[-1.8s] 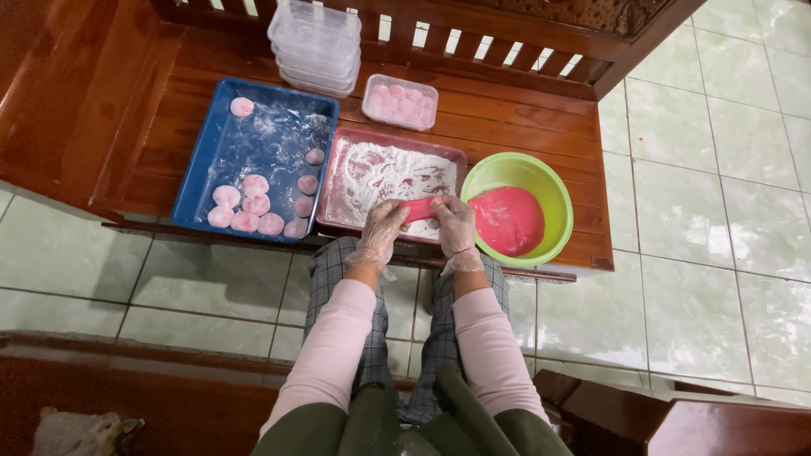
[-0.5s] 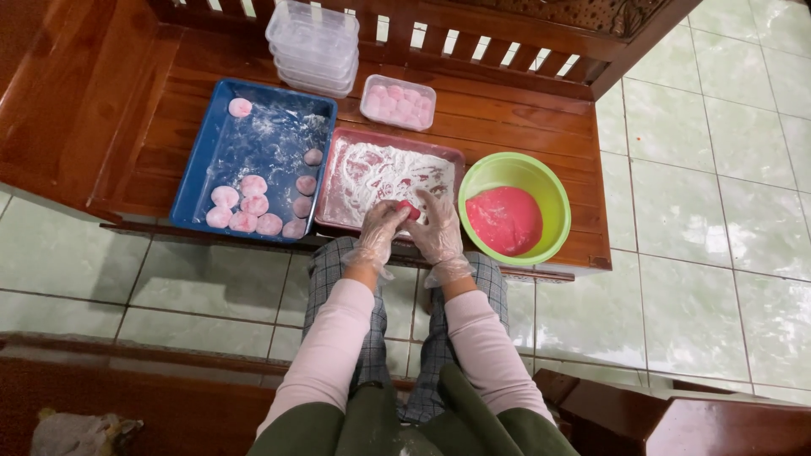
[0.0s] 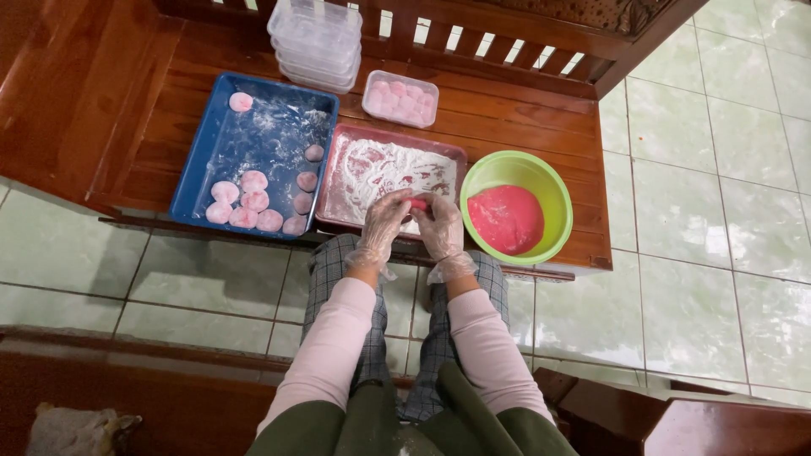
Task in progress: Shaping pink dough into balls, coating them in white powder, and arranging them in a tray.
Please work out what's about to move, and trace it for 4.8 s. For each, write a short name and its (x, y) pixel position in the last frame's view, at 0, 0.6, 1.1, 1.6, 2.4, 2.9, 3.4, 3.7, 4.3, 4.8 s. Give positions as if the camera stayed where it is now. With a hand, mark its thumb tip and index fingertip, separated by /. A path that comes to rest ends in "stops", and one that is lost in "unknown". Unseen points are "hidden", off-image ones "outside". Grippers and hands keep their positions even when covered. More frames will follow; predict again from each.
left hand: (411, 200)/(409, 187) (395, 199)/(394, 195) (411, 204)/(406, 203) (409, 202)/(407, 197) (408, 200)/(409, 200) (399, 197)/(400, 198) (408, 205)/(408, 206) (416, 204)/(412, 203) (401, 198)/(402, 195) (412, 202)/(420, 207)
right hand: (411, 209)/(414, 195) (441, 193)/(439, 195) (417, 201)/(426, 190) (422, 199)/(429, 186) (429, 196)/(425, 201) (447, 192)/(446, 196) (411, 208)/(413, 195) (407, 214)/(423, 186) (402, 213)/(409, 192) (398, 204)/(400, 197)

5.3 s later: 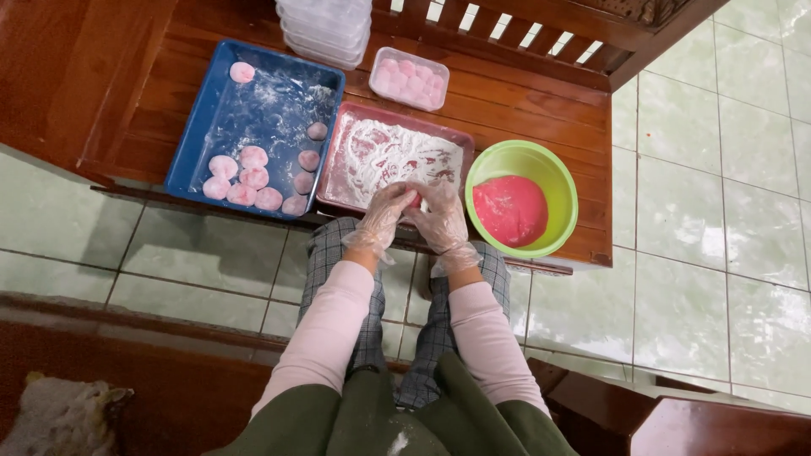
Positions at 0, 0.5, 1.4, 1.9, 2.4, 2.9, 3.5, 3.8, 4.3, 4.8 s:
left hand: (418, 188)/(413, 183) (409, 190)/(412, 195) (414, 197)/(418, 203) (413, 181)/(416, 182) (407, 183)/(408, 178) (397, 177)/(404, 179) (414, 179)/(423, 180) (397, 181)/(412, 189) (405, 182)/(413, 193) (408, 185)/(415, 178)
right hand: (405, 208)/(407, 186) (399, 217)/(410, 185) (428, 191)/(433, 186) (408, 195)/(418, 188) (398, 208)/(411, 186) (425, 185)/(430, 176) (419, 190)/(421, 184) (407, 206)/(414, 183) (406, 205)/(408, 187) (427, 187)/(429, 177)

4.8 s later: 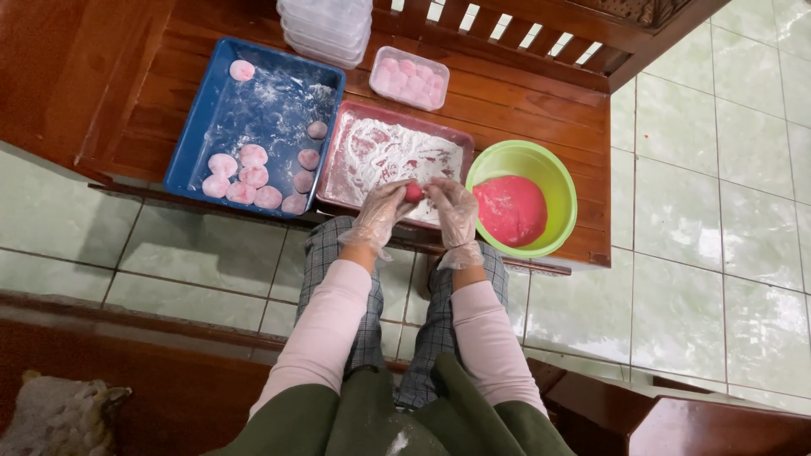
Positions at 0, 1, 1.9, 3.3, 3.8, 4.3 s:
small pink dough ball: (413, 193) (406, 194) (432, 164) (401, 188) hidden hidden
left hand: (408, 184)/(415, 178) (407, 181)/(404, 185) (357, 135)/(368, 136) stops
right hand: (426, 186)/(428, 176) (419, 182)/(416, 181) (427, 171)/(429, 158) (391, 199)/(392, 188) (413, 163)/(408, 160) (382, 200)/(383, 191)

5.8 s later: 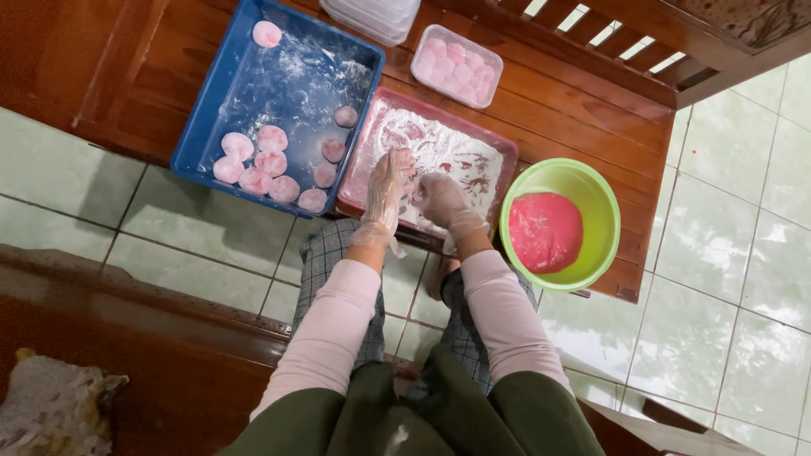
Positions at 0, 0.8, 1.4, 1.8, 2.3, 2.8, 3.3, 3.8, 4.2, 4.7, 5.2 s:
small pink dough ball: (422, 191) (425, 187) hidden hidden hidden hidden (456, 186) (426, 188) (456, 174) (454, 182) (445, 182)
left hand: (392, 148)/(409, 153) (393, 149)/(408, 150) (390, 148)/(407, 150) (391, 148)/(408, 151) (393, 149)/(408, 150) (439, 177)/(437, 166) (429, 168)/(425, 160) (413, 159)/(412, 154) (440, 181)/(447, 161) (461, 187)/(457, 174) (454, 189)/(452, 171)
right hand: (416, 201)/(417, 195) (412, 190)/(408, 181) (433, 181)/(427, 174) (435, 199)/(432, 195) (420, 197)/(421, 188) (469, 173)/(470, 168) (461, 182)/(457, 175) (418, 196)/(427, 191) (466, 174)/(462, 167) (466, 183)/(470, 183) (454, 182)/(455, 175)

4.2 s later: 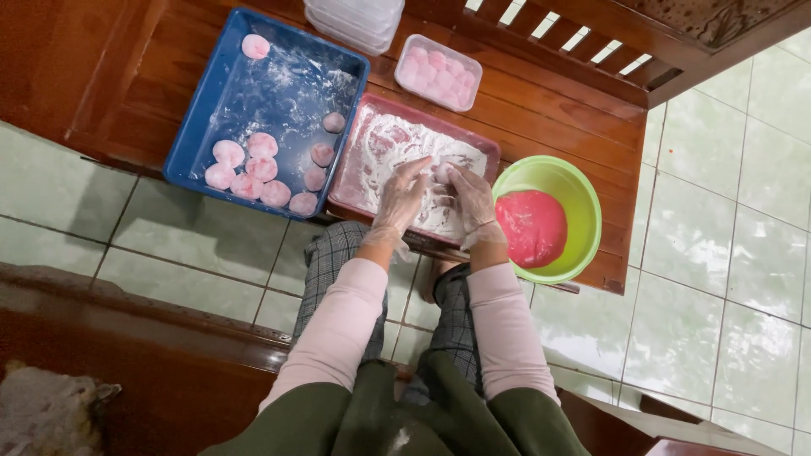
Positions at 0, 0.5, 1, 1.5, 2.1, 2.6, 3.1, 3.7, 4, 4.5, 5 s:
small pink dough ball: (441, 172) (440, 181) (430, 181) (325, 135) (314, 113) stops
left hand: (424, 177)/(430, 157) (445, 183)/(441, 171) (439, 185)/(437, 169) (343, 137)/(302, 120) (281, 125)/(287, 127) (415, 161)/(417, 149) (422, 180)/(424, 170) (433, 170)/(432, 165) (434, 180)/(430, 176) (493, 220)/(495, 202) (548, 208)/(523, 164)
right hand: (449, 170)/(446, 163) (449, 178)/(454, 179) (437, 176)/(438, 170) (468, 168)/(466, 163) (460, 169)/(468, 155) (455, 194)/(462, 176) (548, 203)/(554, 190) (504, 226)/(506, 210) (504, 220)/(500, 219) (511, 214)/(508, 200) (511, 218)/(516, 209)

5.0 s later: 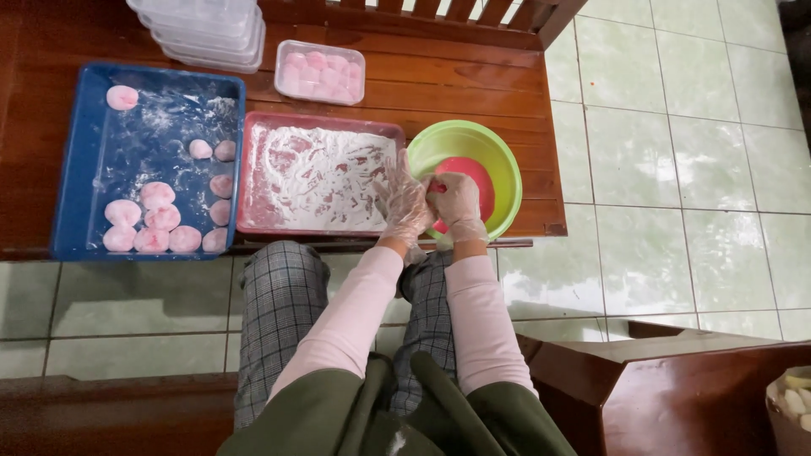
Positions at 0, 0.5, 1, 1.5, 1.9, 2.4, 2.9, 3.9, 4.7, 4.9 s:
bright pink dough piece: (437, 186) (444, 180) (444, 185) (446, 182) (441, 196) (451, 172) (380, 197) (361, 212) (345, 220) (351, 219)
left hand: (445, 179)/(409, 143) (443, 185)/(444, 170) (442, 199)/(437, 176) (438, 201)/(434, 189) (434, 205)/(436, 190) (449, 202)/(435, 167) (382, 212)/(385, 179) (345, 229)/(357, 205) (351, 217)/(354, 219) (343, 214)/(347, 220)
right hand: (428, 197)/(430, 187) (438, 185)/(436, 176) (450, 176)/(455, 175) (441, 194)/(452, 160) (440, 207)/(436, 202) (467, 159)/(449, 153) (378, 200)/(379, 185) (362, 217)/(365, 198) (339, 221)/(346, 211) (359, 211)/(359, 219)

